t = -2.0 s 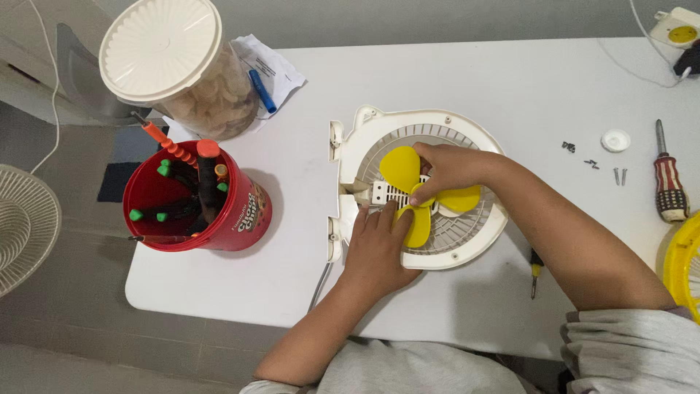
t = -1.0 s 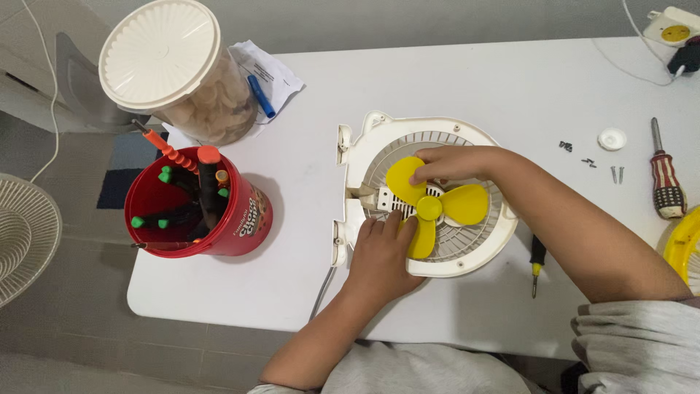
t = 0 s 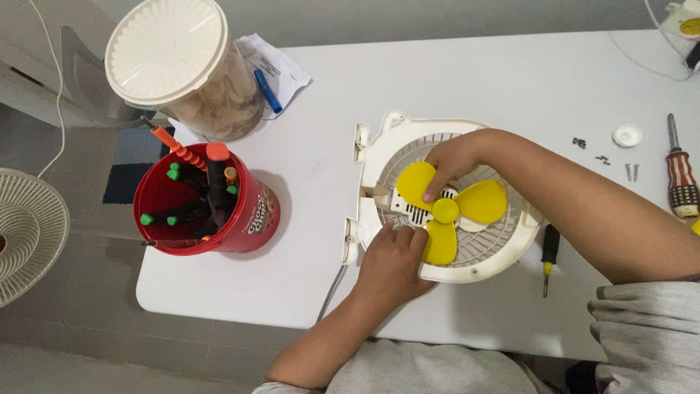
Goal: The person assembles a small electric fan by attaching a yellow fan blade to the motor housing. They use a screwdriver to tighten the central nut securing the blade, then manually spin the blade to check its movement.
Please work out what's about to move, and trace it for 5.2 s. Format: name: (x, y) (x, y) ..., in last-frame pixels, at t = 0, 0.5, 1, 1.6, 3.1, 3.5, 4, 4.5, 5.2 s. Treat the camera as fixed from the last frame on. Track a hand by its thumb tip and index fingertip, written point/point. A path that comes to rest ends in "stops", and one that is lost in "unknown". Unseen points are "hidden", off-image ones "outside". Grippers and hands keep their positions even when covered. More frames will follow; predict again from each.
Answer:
white fan housing with grille: (444, 201) (448, 203) (452, 204) (452, 201) (450, 214) (450, 213) (450, 221) (449, 224) (446, 226)
yellow fan blade with motor: (445, 210) (447, 213) (449, 211) (442, 205) (443, 210) (446, 202) (456, 196) (462, 199) (457, 202)
left hand: (436, 275)/(423, 236) (432, 276)/(421, 241) (428, 280)/(419, 243) (400, 228)/(406, 197) (409, 226)/(399, 209) (421, 225)/(411, 204) (422, 206)/(437, 189) (428, 221)/(438, 203) (421, 246)/(430, 212)
right hand: (427, 203)/(430, 191) (435, 202)/(429, 192) (439, 198)/(434, 198) (431, 190)/(431, 192) (425, 186)/(445, 195) (427, 181)/(435, 197) (435, 173)/(439, 185) (436, 180)/(427, 189) (424, 180)/(413, 174)

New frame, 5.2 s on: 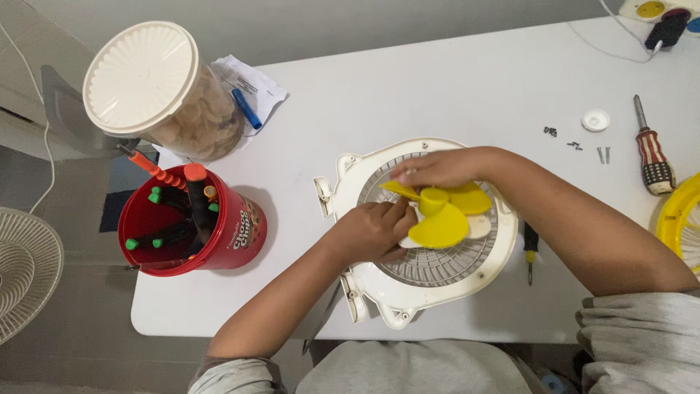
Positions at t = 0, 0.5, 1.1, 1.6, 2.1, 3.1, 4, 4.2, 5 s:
yellow fan blade with motor: (433, 201) (405, 189) (398, 195) (398, 195) (402, 194) (412, 189) (410, 196) (405, 204) (421, 194)
left hand: (401, 247)/(407, 213) (402, 236)/(397, 199) (401, 244)/(397, 205) (401, 247)/(392, 204) (403, 248)/(391, 207) (381, 247)/(368, 209) (358, 182)/(388, 197) (369, 194)/(386, 203) (363, 198)/(390, 206)
right hand: (399, 182)/(391, 176) (456, 196)/(452, 173) (429, 219)/(420, 193) (430, 222)/(423, 198) (433, 229)/(427, 206) (441, 228)/(434, 206) (446, 218)/(443, 214) (446, 224)/(440, 221) (452, 214)/(446, 202)

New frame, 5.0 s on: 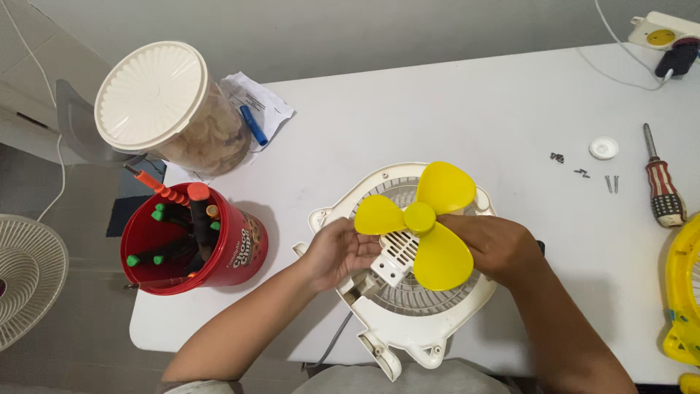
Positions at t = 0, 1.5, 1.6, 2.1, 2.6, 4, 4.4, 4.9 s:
white fan housing with grille: (408, 254) (408, 254) (408, 254) (408, 254) (408, 254) (400, 256) (399, 259) (397, 269)
yellow fan blade with motor: (419, 218) (404, 226) (406, 230) (412, 233) (419, 233) (429, 216) (432, 202) (413, 215)
left hand: (361, 219)/(388, 227) (384, 231)/(394, 229) (385, 234)/(394, 232) (390, 239)/(395, 234) (390, 240)/(398, 234) (379, 251)/(371, 219) (344, 230)/(349, 204) (339, 270)/(335, 237)
right hand: (449, 241)/(443, 228) (438, 237)/(443, 219) (438, 239)/(444, 223) (450, 241)/(439, 225) (439, 236)/(435, 203) (436, 222)/(438, 192) (439, 212)/(438, 181) (421, 217)/(417, 189)

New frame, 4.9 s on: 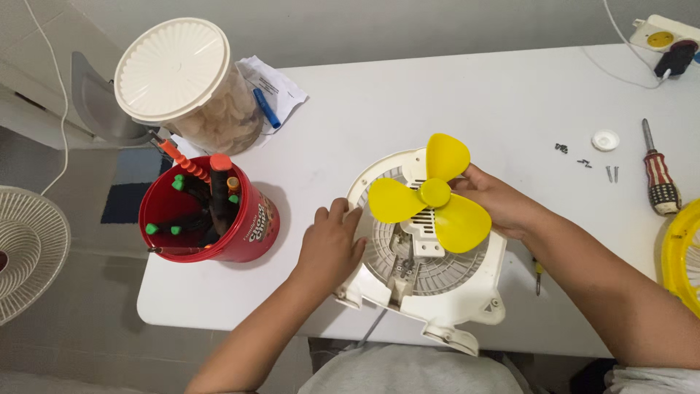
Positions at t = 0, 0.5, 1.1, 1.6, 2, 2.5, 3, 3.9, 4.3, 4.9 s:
white fan housing with grille: (424, 238) (431, 226) (433, 222) (433, 219) (434, 218) (432, 214) (429, 211) (435, 216) (439, 221) (445, 221)
yellow fan blade with motor: (434, 193) (426, 205) (425, 217) (421, 216) (426, 213) (441, 203) (434, 202) (434, 209) stops
left hand: (362, 244)/(358, 211) (371, 239)/(365, 212) (367, 235)/(369, 202) (367, 233)/(368, 199) (370, 231)/(373, 197) (368, 225)/(377, 190) (366, 225)/(373, 190) (363, 234)/(374, 201) (374, 278)/(380, 243) (366, 222)/(365, 218)
right hand: (443, 193)/(438, 169) (441, 204)/(437, 176) (447, 216)/(441, 184) (444, 215)/(439, 183) (442, 209)/(438, 182) (448, 203)/(441, 177) (445, 201)/(440, 176) (452, 211)/(460, 185) (446, 244)/(454, 194) (452, 229)/(455, 167)

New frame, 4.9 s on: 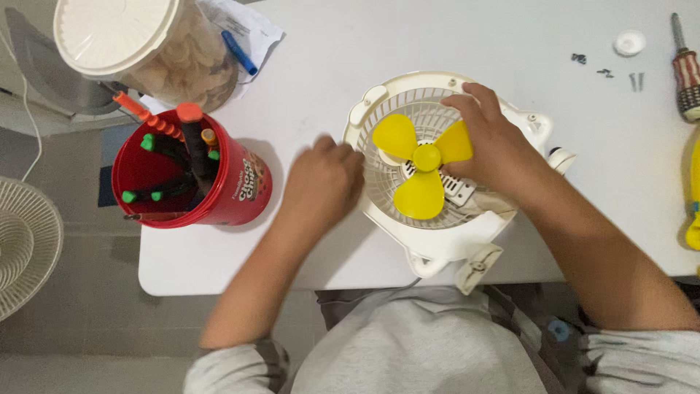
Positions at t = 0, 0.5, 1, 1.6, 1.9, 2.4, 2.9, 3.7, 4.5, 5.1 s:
white fan housing with grille: (437, 166) (424, 161) (415, 156) (415, 162) (416, 161) (411, 155) (405, 157) (407, 158) (416, 158) (416, 164)
yellow fan blade with motor: (427, 158) (414, 159) (404, 149) (402, 153) (404, 153) (402, 148) (400, 145) (404, 143) (404, 152) (401, 153)
left hand: (354, 178)/(352, 174) (409, 216)/(399, 201) (391, 206)/(378, 156) (387, 203)/(389, 143) (391, 204)/(385, 138) (400, 198)/(387, 140) (391, 197)/(378, 147) (365, 220)/(371, 206) (369, 225)/(375, 207) (386, 232)/(378, 159)
right hand: (447, 175)/(445, 107) (437, 158)/(437, 106) (426, 150)/(424, 98) (425, 167)/(411, 110) (447, 186)/(404, 122) (424, 176)/(405, 114) (420, 175)/(397, 114) (426, 182)/(407, 118) (445, 183)/(401, 121) (434, 184)/(446, 166)

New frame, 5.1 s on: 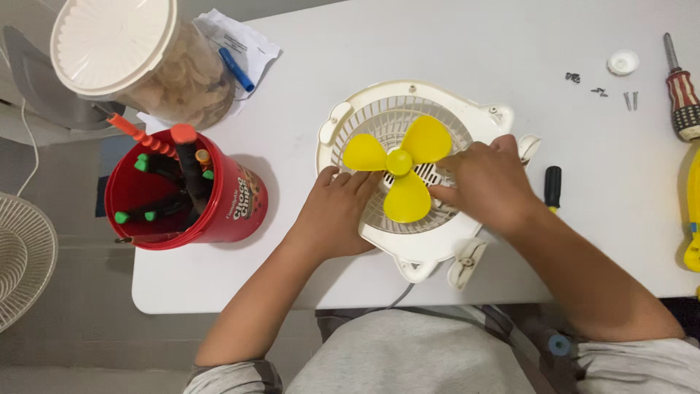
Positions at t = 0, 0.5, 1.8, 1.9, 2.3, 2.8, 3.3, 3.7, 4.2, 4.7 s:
white fan housing with grille: (415, 175) (420, 169) (426, 141) (427, 141) (430, 146) (400, 162) stops
yellow fan blade with motor: (399, 163) (404, 160) (411, 134) (412, 130) (423, 135) (400, 149) (394, 151) (398, 151) (402, 153) (397, 148)
left hand: (383, 245)/(376, 170) (378, 245)/(384, 170) (376, 211)/(391, 145) (356, 177)/(384, 131) (345, 180)/(341, 147) (372, 193)/(364, 173) (395, 204)/(377, 147) (379, 207)/(377, 138) (407, 191)/(379, 154) (413, 187)/(379, 153)
right hand: (433, 196)/(445, 176) (429, 178)/(453, 185) (437, 140)/(446, 144) (446, 147)/(446, 146) (446, 236)/(456, 196) (466, 160)/(439, 123) (417, 150)/(419, 135) (446, 139)/(444, 132) (435, 152)/(448, 136) (427, 155)/(423, 130)

